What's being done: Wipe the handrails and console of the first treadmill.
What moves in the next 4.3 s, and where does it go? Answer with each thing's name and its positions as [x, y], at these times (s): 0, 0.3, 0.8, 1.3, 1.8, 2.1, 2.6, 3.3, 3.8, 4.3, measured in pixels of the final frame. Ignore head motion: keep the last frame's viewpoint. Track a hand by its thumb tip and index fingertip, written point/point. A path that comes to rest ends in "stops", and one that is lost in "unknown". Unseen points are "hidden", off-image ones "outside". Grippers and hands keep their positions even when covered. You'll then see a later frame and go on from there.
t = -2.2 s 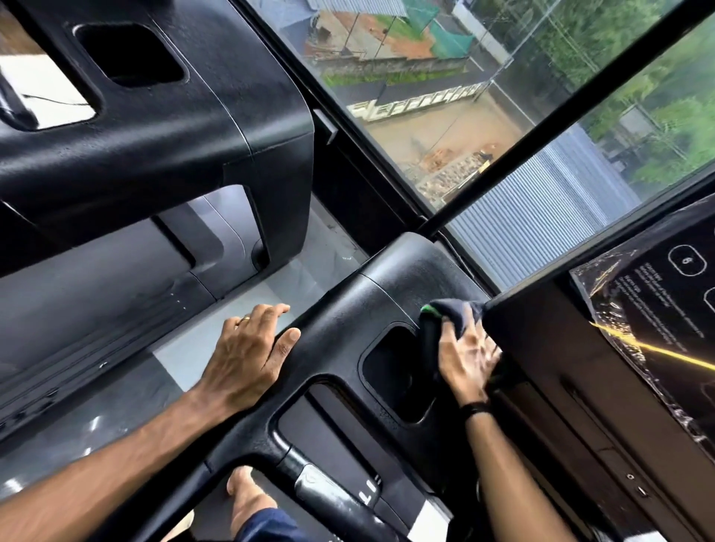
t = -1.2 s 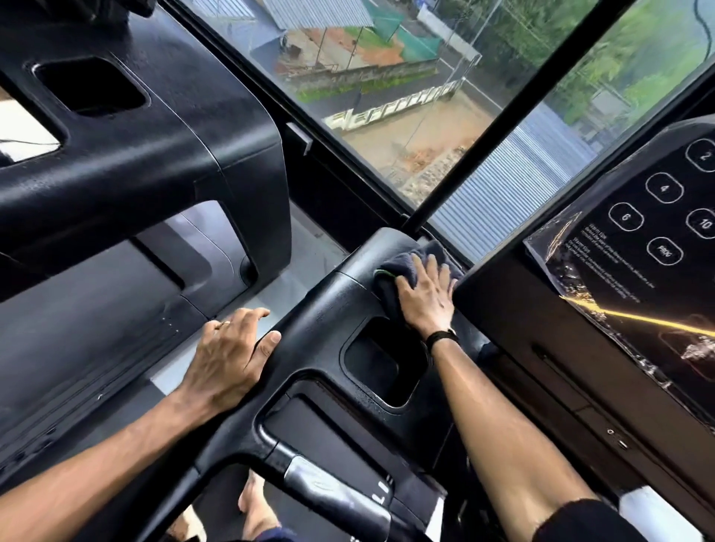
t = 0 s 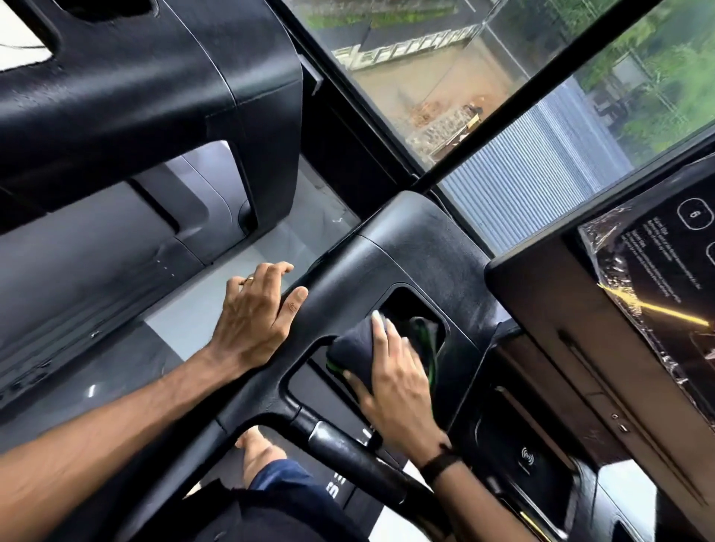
dark grey and green cleaning cloth: [380, 349] [366, 342] [384, 362] [369, 349] [366, 341] [361, 315] [335, 295] [351, 288] [457, 306] [433, 232]
left hand: [301, 289]/[288, 272] [301, 289]/[289, 271] [292, 288]/[281, 272] [295, 290]/[285, 273] [288, 282]/[273, 256] [286, 281]/[272, 255] [276, 279]/[262, 253] [288, 289]/[278, 260] [291, 293]/[287, 266] [285, 280]/[275, 256]
right hand: [341, 372]/[378, 312] [319, 350]/[392, 291] [356, 388]/[386, 359] [341, 369]/[372, 341] [325, 339]/[376, 301] [309, 307]/[350, 267] [282, 333]/[283, 294] [309, 297]/[314, 264] [423, 287]/[470, 282] [395, 209]/[425, 207]

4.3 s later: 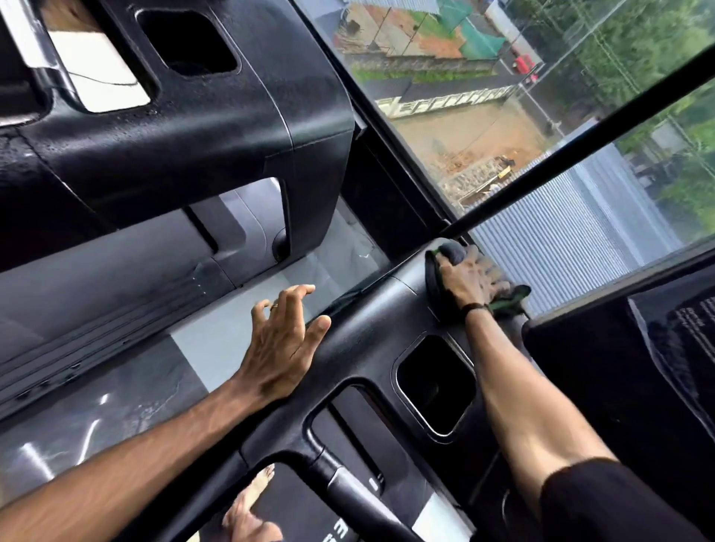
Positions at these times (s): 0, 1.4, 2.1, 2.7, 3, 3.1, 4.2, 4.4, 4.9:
dark grey and green cleaning cloth: [467, 282] [531, 484] [568, 519] [580, 540] [546, 492] [538, 483] outside outside outside
left hand: [323, 317]/[314, 291] [487, 440]/[456, 382] [538, 452]/[511, 400] [545, 466]/[510, 407] [544, 474]/[518, 412] [545, 482]/[524, 419] [585, 525]/[571, 469] [586, 524]/[571, 469] [592, 501]/[562, 444]
right hand: [431, 256]/[459, 257] [498, 493]/[495, 444] [518, 520]/[552, 461] [523, 528]/[553, 469] [484, 502]/[513, 435] [478, 504]/[503, 437] outside outside outside

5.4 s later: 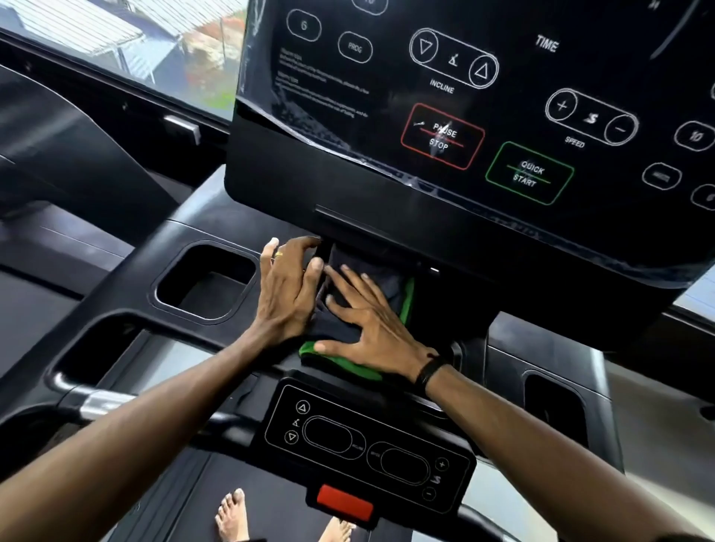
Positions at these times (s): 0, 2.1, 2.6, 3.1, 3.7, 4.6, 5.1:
dark grey and green cleaning cloth: [360, 315] [609, 487] [512, 417] [455, 372] [346, 316] [251, 305] [180, 282]
left hand: [311, 253]/[314, 244] [358, 355]/[390, 312] [375, 354]/[401, 304] [367, 337]/[380, 290] [293, 302]/[295, 270] [141, 286]/[151, 274] outside
right hand: [317, 344]/[324, 298] [565, 454]/[595, 431] [449, 415]/[475, 373] [438, 403]/[412, 351] [302, 362]/[299, 302] [178, 354]/[189, 277] [100, 325]/[88, 277]

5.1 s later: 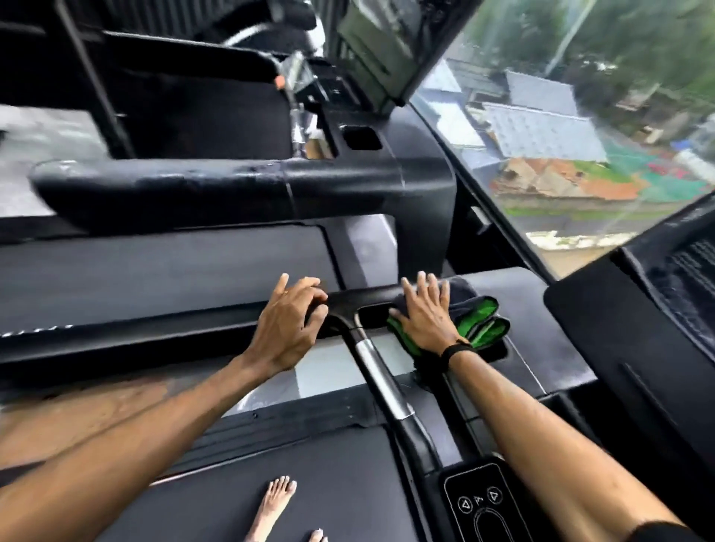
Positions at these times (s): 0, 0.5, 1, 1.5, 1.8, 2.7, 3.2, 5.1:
dark grey and green cleaning cloth: [449, 321] [406, 318] [265, 323] [293, 317] [250, 313] [40, 348] [6, 354] [106, 374]
left hand: [323, 307]/[323, 305] [247, 322]/[250, 318] [108, 298]/[122, 297] [15, 300]/[13, 298] [1, 296]/[7, 291] outside outside/[26, 309] [81, 342]/[133, 321]
right hand: [392, 307]/[407, 278] [348, 306]/[353, 290] [200, 299]/[227, 304] [239, 283]/[268, 296] [179, 286]/[228, 297] outside/[18, 333] outside [152, 370]/[178, 367]

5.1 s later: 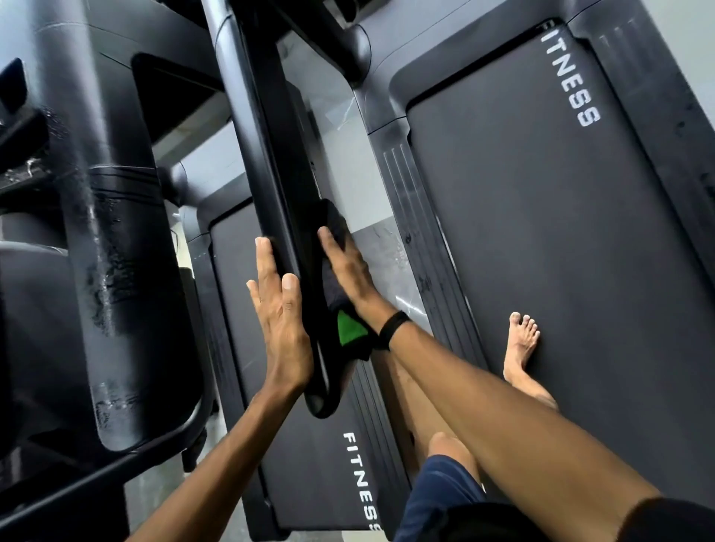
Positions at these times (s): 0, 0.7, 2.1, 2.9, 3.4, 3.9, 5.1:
dark grey and green cleaning cloth: [344, 291] [316, 245] [295, 157] [281, 101] [277, 44] [327, 56] outside
left hand: [288, 276]/[265, 242] [263, 173]/[248, 152] [231, 139]/[253, 142] [200, 19]/[218, 33] [227, 13]/outside [224, 7]/outside outside
right hand: [329, 230]/[332, 223] [293, 200]/[305, 167] [268, 104]/[277, 82] [263, 48]/[278, 43] [261, 15]/[254, 23] [358, 6]/[342, 4] outside

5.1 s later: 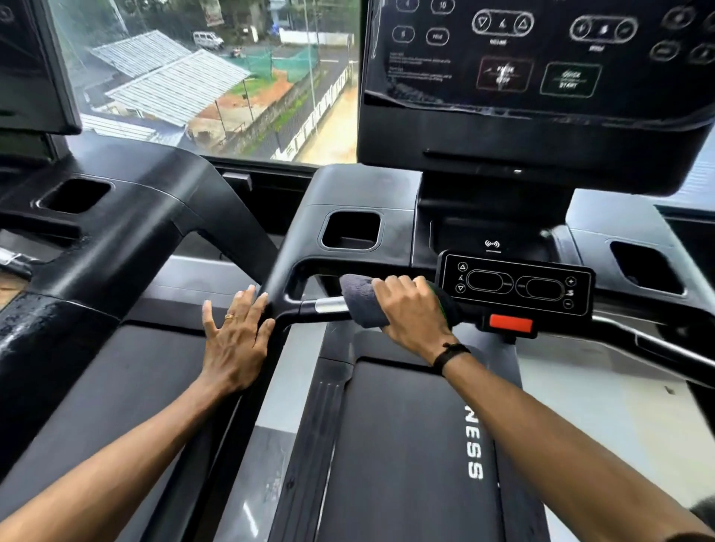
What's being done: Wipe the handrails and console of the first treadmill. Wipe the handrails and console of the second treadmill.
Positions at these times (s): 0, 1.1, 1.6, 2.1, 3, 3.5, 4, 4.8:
dark grey and green cleaning cloth: [389, 300] [568, 362] outside outside outside outside outside outside
left hand: [269, 321]/[262, 295] [552, 311]/[529, 337] outside outside outside outside outside outside
right hand: [392, 318]/[382, 289] [569, 356]/[581, 330] outside outside outside outside outside outside

